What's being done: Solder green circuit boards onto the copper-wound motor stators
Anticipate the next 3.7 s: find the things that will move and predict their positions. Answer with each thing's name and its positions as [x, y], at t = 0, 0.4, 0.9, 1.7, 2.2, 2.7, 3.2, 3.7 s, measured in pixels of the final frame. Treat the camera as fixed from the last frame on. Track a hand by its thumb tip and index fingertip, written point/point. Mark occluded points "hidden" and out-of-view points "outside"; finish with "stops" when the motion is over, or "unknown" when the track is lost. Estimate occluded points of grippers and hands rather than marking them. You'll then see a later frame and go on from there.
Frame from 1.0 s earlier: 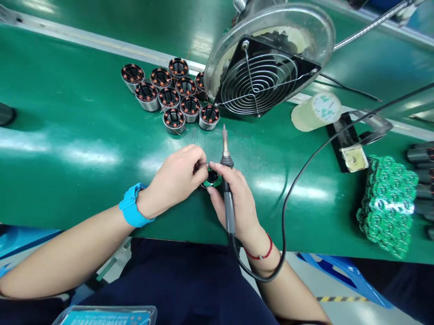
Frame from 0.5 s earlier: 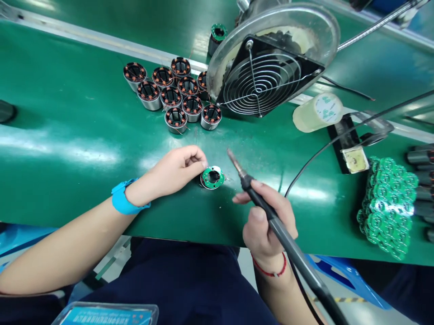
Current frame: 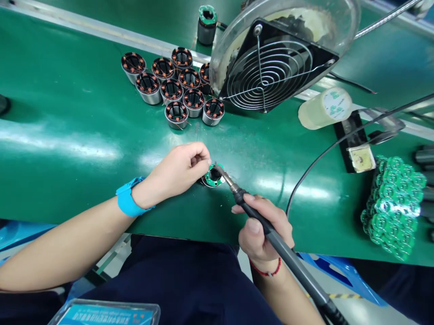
soldering iron: [271, 233] [236, 197] [234, 184] [235, 199] [284, 225] [235, 193] [235, 184] [252, 209]
right hand: [245, 219]/[247, 196] [217, 187]/[214, 160] [213, 180]/[216, 157] [220, 183]/[211, 163] [257, 209]/[243, 192] [217, 186]/[213, 159] [213, 179]/[221, 156] [233, 192]/[235, 171]

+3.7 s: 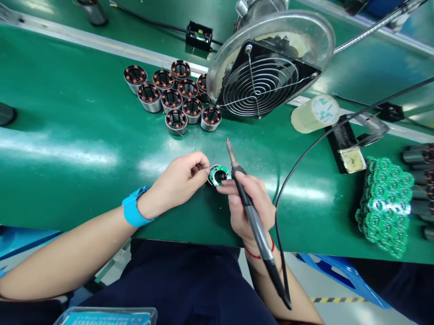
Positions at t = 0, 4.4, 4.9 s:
soldering iron: [250, 209] hidden [374, 136]
stator with green circuit board on top: [219, 176] [354, 98] [354, 98]
stack of green circuit board panels: [387, 205] outside outside
right hand: [232, 194]/[233, 174] [401, 241]/[397, 225] outside

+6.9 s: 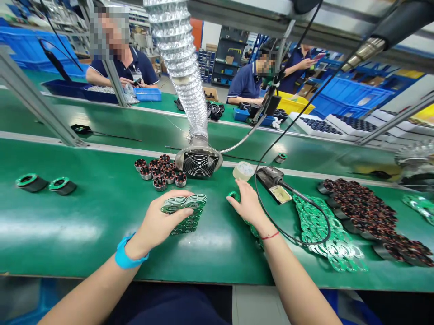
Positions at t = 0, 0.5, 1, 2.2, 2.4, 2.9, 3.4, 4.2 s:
stack of green circuit board panels: [185, 212] [180, 220] [161, 218] [184, 235] [185, 239] [181, 230] [185, 218] [177, 234]
strip of green ring boards: [252, 227] [249, 219] stops
left hand: [193, 207]/[192, 199] [186, 226]/[195, 211] unknown
right hand: [226, 195]/[230, 183] [180, 226]/[176, 218] [189, 210]/[185, 200] [203, 206]/[210, 210] [207, 201]/[206, 212] [199, 208]/[200, 218] [190, 212]/[197, 214] [195, 197]/[196, 201]

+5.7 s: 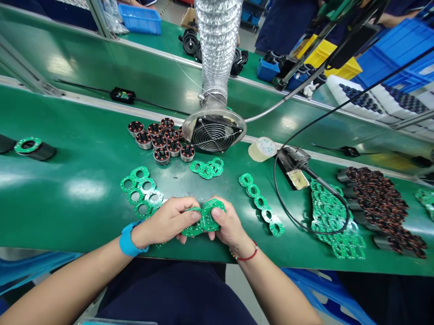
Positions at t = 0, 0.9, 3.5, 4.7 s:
stack of green circuit board panels: [202, 219] [214, 166] stops
section of green ring board panels: [142, 192] [142, 192] [191, 224] [156, 228]
left hand: [208, 213]/[195, 223] [211, 171]/[203, 169] [210, 227]/[209, 228] [177, 229]/[175, 235]
right hand: [211, 208]/[204, 217] [221, 164]/[227, 158] [177, 233]/[191, 221] [197, 183]/[209, 181]

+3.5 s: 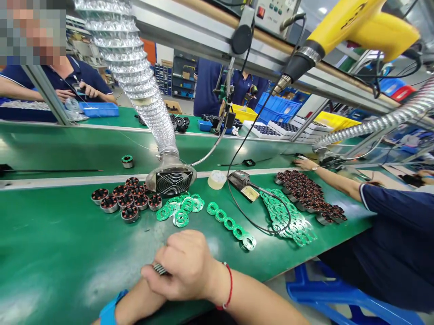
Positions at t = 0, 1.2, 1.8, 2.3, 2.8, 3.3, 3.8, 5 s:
section of green ring board panels: [160, 268] [128, 297] [154, 290] [176, 274] [169, 275] [171, 266] [170, 291] hidden
left hand: [185, 270]/[187, 275] [151, 289]/[150, 299] [177, 276]/[172, 233] [179, 283]/[173, 290] [170, 277]/[161, 271] [175, 263]/[165, 266] [164, 291]/[160, 315] [170, 220]/[166, 209]
right hand: [143, 273]/[160, 265] [167, 231]/[179, 226] [166, 260]/[174, 265] [181, 235]/[179, 252] [165, 269]/[173, 262] [166, 263]/[171, 262] [174, 271]/[172, 282] [224, 230]/[228, 222]

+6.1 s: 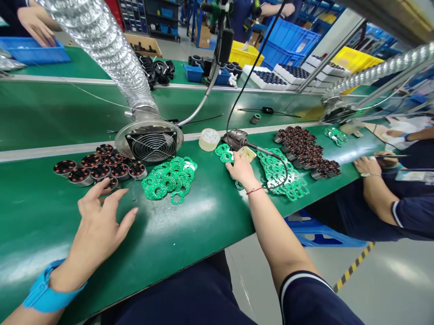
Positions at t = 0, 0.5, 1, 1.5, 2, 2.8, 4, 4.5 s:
soldering iron: [247, 144] [251, 145] [247, 182] [179, 203] [166, 209] [197, 219] [184, 220] [190, 214]
copper-wound motor stator: [108, 186] [108, 186] [106, 188] [103, 229] [134, 221] [147, 215] [146, 215] [142, 224]
green ring circuit board: [177, 198] [177, 198] [177, 198] [175, 199] [164, 210] [165, 206] stops
left hand: [132, 204]/[126, 190] [98, 210]/[89, 197] [104, 199]/[106, 187] [108, 235]/[105, 212] [142, 229]/[141, 214] [155, 219]/[156, 203] [156, 220]/[153, 206] [155, 228]/[152, 213]
right hand: [226, 163]/[232, 154] [261, 138]/[256, 138] [233, 183]/[231, 171] [177, 207]/[169, 198] [164, 216]/[154, 205] [186, 215]/[188, 215] [178, 219]/[173, 212] [181, 204]/[181, 191]

